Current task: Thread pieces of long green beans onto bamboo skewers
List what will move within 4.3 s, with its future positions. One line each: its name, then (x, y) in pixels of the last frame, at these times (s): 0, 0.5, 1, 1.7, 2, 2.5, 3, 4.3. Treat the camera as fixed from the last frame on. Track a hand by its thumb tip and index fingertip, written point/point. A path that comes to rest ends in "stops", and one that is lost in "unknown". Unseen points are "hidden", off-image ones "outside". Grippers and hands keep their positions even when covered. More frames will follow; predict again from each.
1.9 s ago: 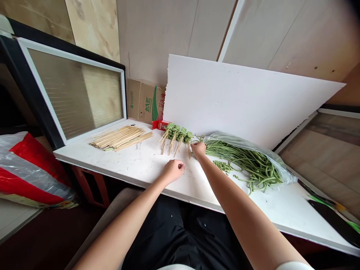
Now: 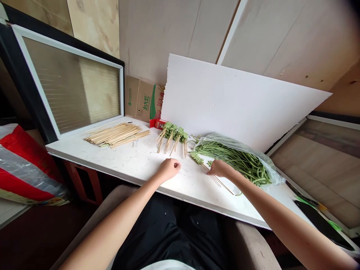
bamboo skewer threaded with green bean pieces: (209, 171) (207, 161) (197, 152) (190, 152) (191, 152) (190, 153) (194, 147) (187, 143)
left hand: (179, 166)/(180, 169) (179, 166)/(180, 169) (199, 169)/(196, 169) (194, 164)/(195, 169) (196, 164)/(195, 167) (195, 165)/(194, 166) (194, 166)/(192, 171) (195, 173)/(193, 178)
right hand: (207, 174)/(213, 172) (209, 166)/(212, 166) (197, 156)/(199, 159) (190, 157)/(190, 159) (190, 156)/(190, 159) (190, 159)/(188, 162) (193, 150)/(194, 153) (186, 141)/(188, 142)

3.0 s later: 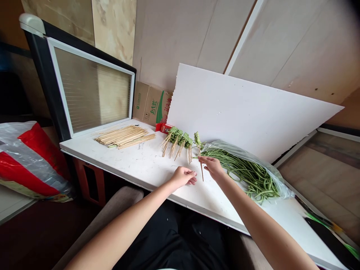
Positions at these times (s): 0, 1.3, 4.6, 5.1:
bamboo skewer threaded with green bean pieces: (200, 154) (191, 149) hidden hidden
left hand: (199, 172)/(197, 177) (199, 180)/(197, 184) stops
right hand: (198, 156)/(199, 159) (191, 147)/(193, 148) (189, 155)/(189, 152) (189, 155)/(190, 152)

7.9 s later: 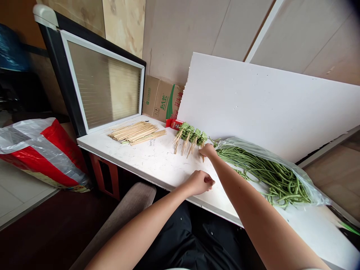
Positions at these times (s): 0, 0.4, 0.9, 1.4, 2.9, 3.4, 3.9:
bunch of green bean skewers: hidden (202, 146) (205, 147) (213, 148) (168, 131) (170, 132) (173, 133)
left hand: (215, 182)/(213, 188) (207, 171)/(205, 177) (207, 169)/(207, 170) (216, 158)/(217, 164) (172, 139)/(170, 140) (175, 136)/(172, 136) (175, 139)/(173, 139)

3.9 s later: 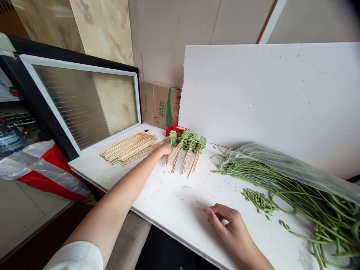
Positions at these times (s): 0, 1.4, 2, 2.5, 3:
left hand: (174, 152)/(172, 152) (173, 148)/(172, 151) (173, 145)/(170, 150) (174, 143)/(170, 149) (169, 153)/(166, 150)

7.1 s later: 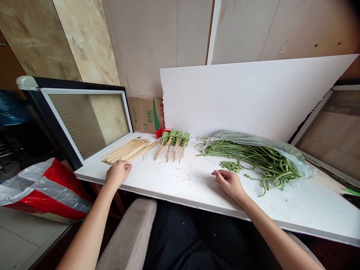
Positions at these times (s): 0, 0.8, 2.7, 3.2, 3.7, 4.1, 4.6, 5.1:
left hand: (131, 167)/(130, 168) (124, 167)/(124, 166) (163, 174)/(163, 175) (185, 186)/(186, 190) stops
right hand: (215, 171)/(214, 179) (214, 172)/(215, 179) (238, 161)/(233, 157) (234, 151)/(232, 145) (236, 150)/(234, 145) (234, 146)/(234, 148) (233, 146)/(233, 148) (242, 141)/(244, 146)

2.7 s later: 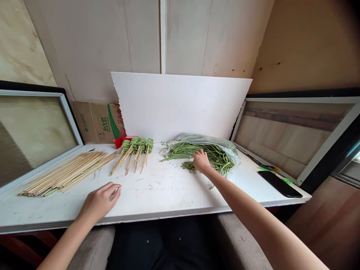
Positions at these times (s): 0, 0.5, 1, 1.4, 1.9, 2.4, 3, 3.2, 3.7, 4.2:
long green bean: hidden hidden hidden hidden hidden (196, 143) (201, 116) (191, 124) (150, 161) (137, 182)
left hand: (118, 190)/(119, 190) (144, 196)/(145, 201) (143, 196)/(144, 201) (143, 196)/(144, 201) (143, 196)/(145, 200) (142, 196)/(143, 201) (142, 196)/(144, 201) (141, 195)/(144, 199) (154, 162)/(153, 152) (167, 167)/(172, 170)
right hand: (195, 159)/(192, 156) (193, 150)/(191, 145) (194, 149)/(193, 145) (192, 146)/(193, 147) (191, 146)/(191, 148) (196, 141)/(198, 145) (200, 108)/(199, 110) unknown

